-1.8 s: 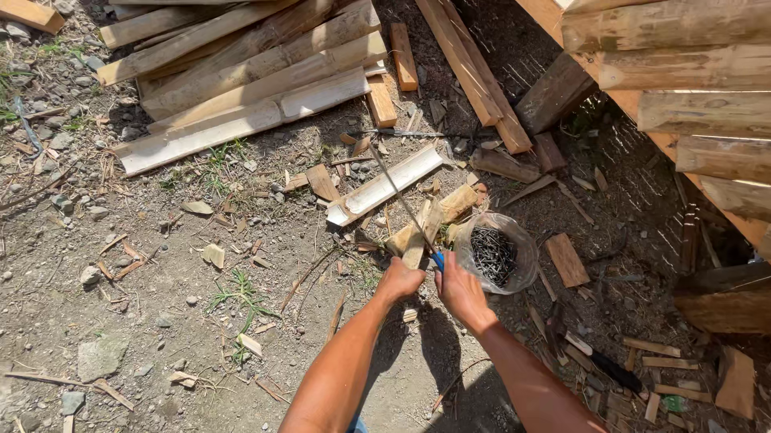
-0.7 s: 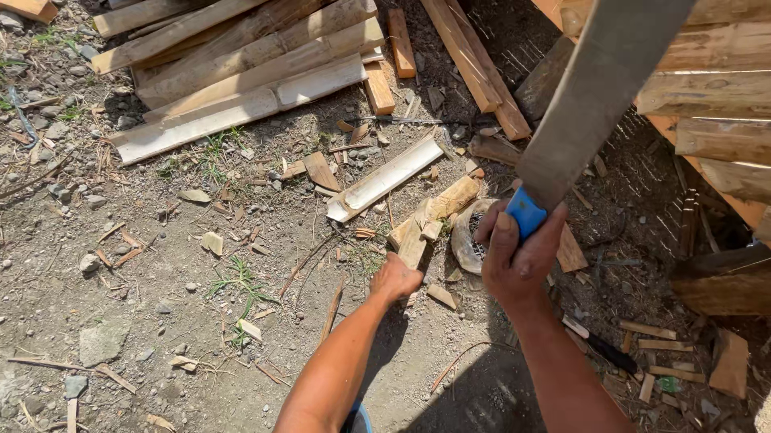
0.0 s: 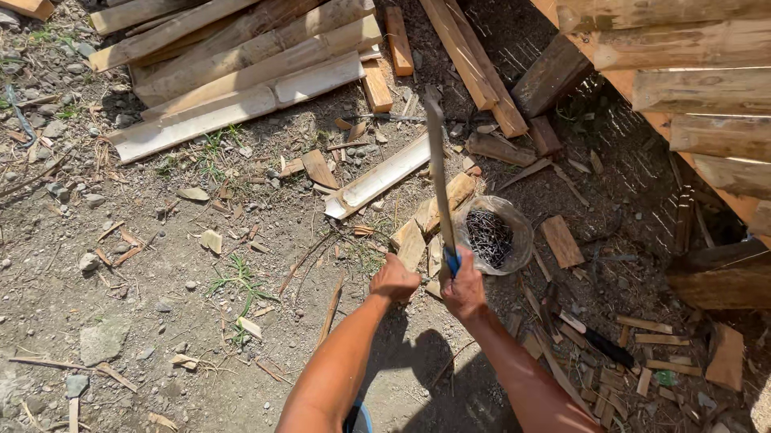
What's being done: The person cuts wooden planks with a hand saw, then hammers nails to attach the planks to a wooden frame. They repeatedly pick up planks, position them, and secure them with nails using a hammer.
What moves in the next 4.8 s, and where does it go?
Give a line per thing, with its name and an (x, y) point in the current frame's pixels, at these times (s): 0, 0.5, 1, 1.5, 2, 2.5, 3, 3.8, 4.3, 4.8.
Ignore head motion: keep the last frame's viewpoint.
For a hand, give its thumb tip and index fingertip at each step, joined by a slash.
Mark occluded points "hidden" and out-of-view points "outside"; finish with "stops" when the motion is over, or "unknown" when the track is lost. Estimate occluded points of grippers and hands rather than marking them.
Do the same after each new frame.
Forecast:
machete with blue handle: (441, 186) (467, 217) (434, 233) (412, 216) (413, 220) (410, 221) (411, 224) (418, 230) (422, 220) (475, 235)
short tapered bamboo piece: (411, 247) (411, 255) (407, 246) (407, 247) (408, 243) (407, 248) (410, 242) (411, 246) (414, 245) (564, 222)
left hand: (412, 283)/(384, 265) (413, 287)/(391, 274) (402, 258)/(390, 249) (408, 253)/(393, 246) (407, 256)/(393, 247) (409, 253)/(390, 242) (412, 254)/(393, 245) (412, 259)/(397, 251) (411, 259)/(404, 252) (522, 234)/(515, 223)
right hand: (442, 265)/(453, 254) (444, 282)/(452, 267) (443, 294)/(450, 282) (435, 276)/(444, 265) (436, 280)/(442, 269) (436, 276)/(443, 267) (438, 278)/(444, 269) (436, 278)/(443, 267) (438, 286)/(443, 284) (570, 238)/(568, 237)

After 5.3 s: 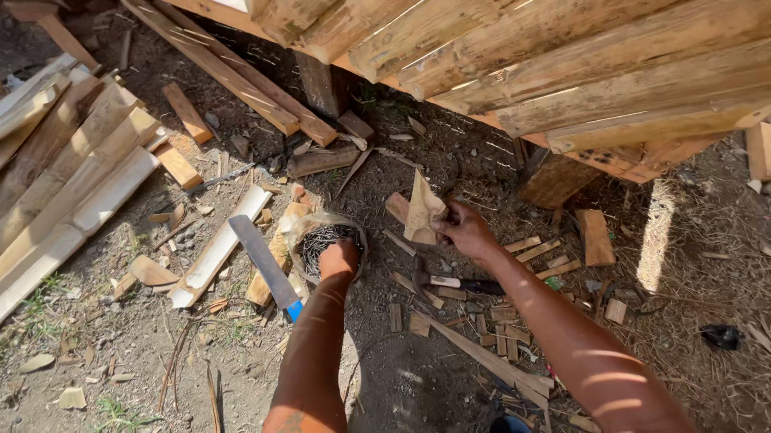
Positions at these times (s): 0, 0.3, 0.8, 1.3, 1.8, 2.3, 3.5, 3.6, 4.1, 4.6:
short tapered bamboo piece: (423, 210) (508, 210) (478, 213) (487, 195) (570, 171) (640, 148) hidden hidden hidden (676, 170)
claw hammer with black grip: (454, 284) (454, 284) (454, 284) (454, 284) (501, 294) (655, 244) (620, 248) (675, 259) (652, 245) (648, 226)
left hand: (353, 242)/(350, 247) (346, 252)/(346, 251) (394, 209)/(391, 202) (458, 207)/(451, 204) (522, 181)/(513, 177) (588, 158)/(578, 154) (667, 166)/(676, 148) (670, 164)/(680, 148) (673, 162)/(686, 161) (658, 158)/(721, 145)
right hand: (435, 225)/(436, 218) (516, 224)/(516, 224) (491, 226)/(489, 217) (475, 248)/(476, 248) (516, 323)/(517, 311) (652, 261)/(637, 258) (644, 249)/(615, 240) (657, 261)/(637, 248) (637, 246)/(614, 242) (624, 232)/(604, 230)

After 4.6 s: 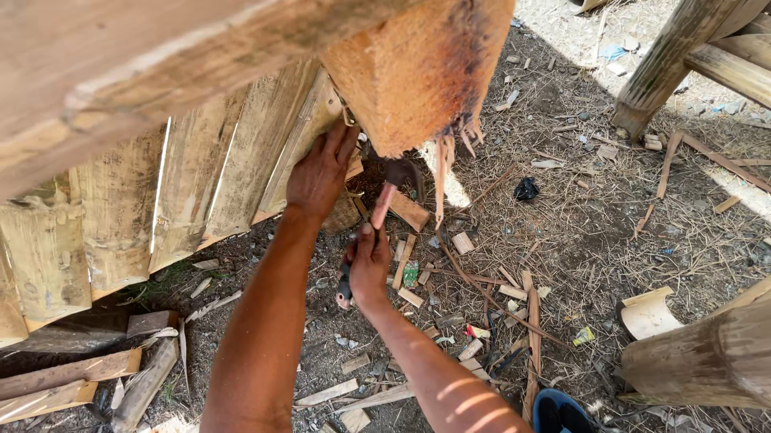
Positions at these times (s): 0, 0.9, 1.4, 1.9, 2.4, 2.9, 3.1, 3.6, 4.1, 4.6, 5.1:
short tapered bamboo piece: (352, 162) (343, 149) (336, 157) (334, 142) (332, 150) (338, 154) stops
claw hammer with black grip: (381, 210) (404, 235) (382, 224) (363, 209) (357, 210) (308, 343) (287, 378) (322, 316) (409, 229) (405, 219) (403, 243)
left hand: (334, 165)/(352, 126) (320, 188)/(320, 160) (317, 191)/(330, 185) (312, 183)/(325, 176) (310, 190)/(332, 185) (227, 432)/(230, 428) outside (241, 420)/(245, 403) (337, 230)/(337, 213) (330, 202)/(325, 197) (330, 199)/(326, 194)
right hand: (368, 235)/(358, 244) (371, 218)/(358, 230) (362, 217)/(350, 234) (369, 212)/(358, 233) (341, 226)/(336, 238) (314, 369)/(328, 373) (303, 404)/(313, 403) (345, 330)/(357, 329) (436, 233)/(440, 216) (433, 218)/(439, 203) (416, 225)/(418, 210)

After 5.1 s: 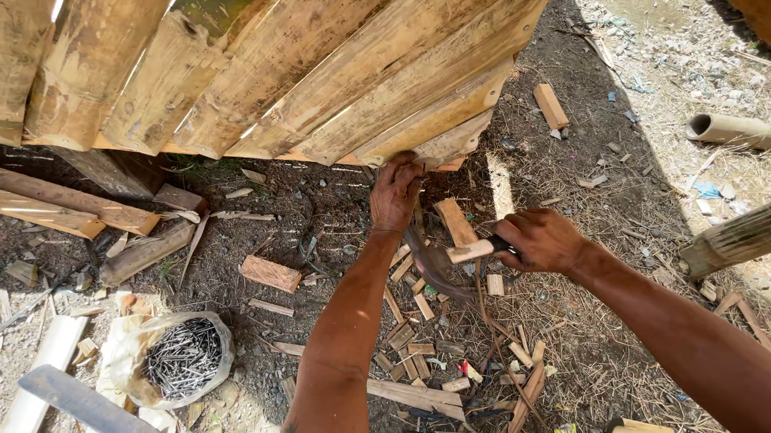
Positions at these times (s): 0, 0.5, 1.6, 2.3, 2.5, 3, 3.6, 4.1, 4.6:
claw hammer with black grip: (470, 251) (471, 246) (488, 278) (463, 235) (468, 195) (467, 204) (360, 366) (428, 428) hidden
left hand: (417, 177)/(418, 171) (404, 187)/(409, 168) (391, 238)/(399, 225) (398, 247)/(403, 243) (404, 249)/(406, 243) (381, 260)/(384, 255) (296, 302)/(299, 298) (388, 412)/(378, 402) unknown
right hand: (490, 242)/(495, 230) (500, 240)/(508, 232) (494, 251)/(502, 231) (487, 226)/(501, 211) (496, 205)/(514, 195) (491, 219)/(513, 209) (383, 363)/(382, 343) (410, 391)/(429, 380) unknown

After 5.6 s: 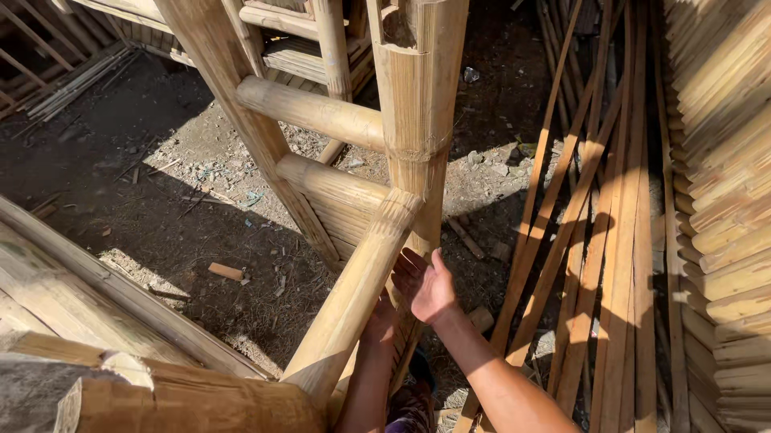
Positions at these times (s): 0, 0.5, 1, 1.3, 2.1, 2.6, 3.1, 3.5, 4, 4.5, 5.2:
bamboo post-and-rail frame: (392, 216) (403, 220) (483, 135) (537, 69) (527, 14) (530, 1) (530, 1) hidden hidden hidden hidden
left hand: (349, 281)/(360, 268) (357, 219)/(374, 217) (446, 118)/(460, 126) (500, 43)/(511, 55) (486, 9)/(492, 8) (475, 41)/(484, 40) (408, 155)/(409, 152) (387, 302)/(380, 297) (396, 425)/(385, 418) outside outside
right hand: (439, 243)/(403, 245) (446, 179)/(394, 197) (543, 88)/(492, 99) (599, 25)/(550, 32) outside/(527, 3) (522, 23)/(502, 33) (413, 133)/(414, 140) (364, 273)/(369, 281) (361, 428)/(370, 426) outside outside

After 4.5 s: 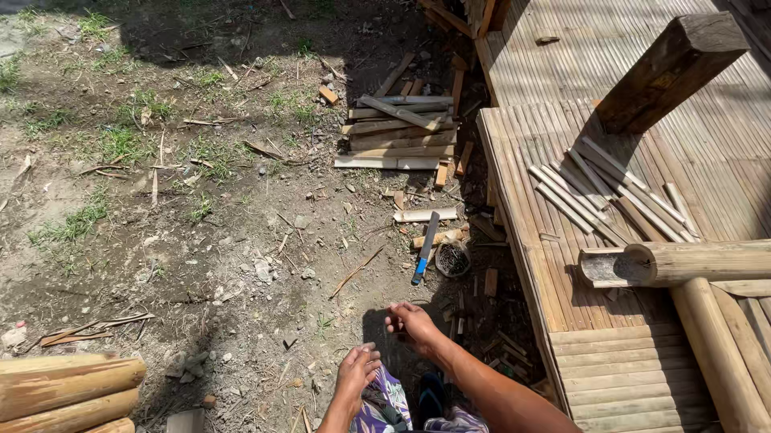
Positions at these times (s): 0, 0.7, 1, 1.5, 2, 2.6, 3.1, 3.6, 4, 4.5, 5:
bundle of split bamboo slats: (400, 130) (400, 130) (400, 130) (400, 130) (403, 140) (400, 132) (400, 145) (401, 149) (401, 149) (400, 146) (394, 143)
left hand: (366, 349)/(374, 345) (329, 119)/(334, 124) (340, 80)/(344, 85) (359, 71)/(360, 76) (385, 100)/(378, 100) (394, 97)/(402, 94) (393, 115)/(399, 106) (403, 121)/(410, 116) (404, 112)/(405, 119) (399, 113)/(399, 128) (391, 114)/(389, 130)
right hand: (394, 305)/(389, 311) (370, 120)/(364, 123) (368, 82)/(364, 84) (367, 81)/(365, 84) (386, 112)/(390, 120) (392, 124)/(401, 127) (390, 161)/(394, 171) (408, 144)/(410, 158) (401, 147)/(402, 160) (406, 151)/(401, 151) (395, 145)/(392, 143)

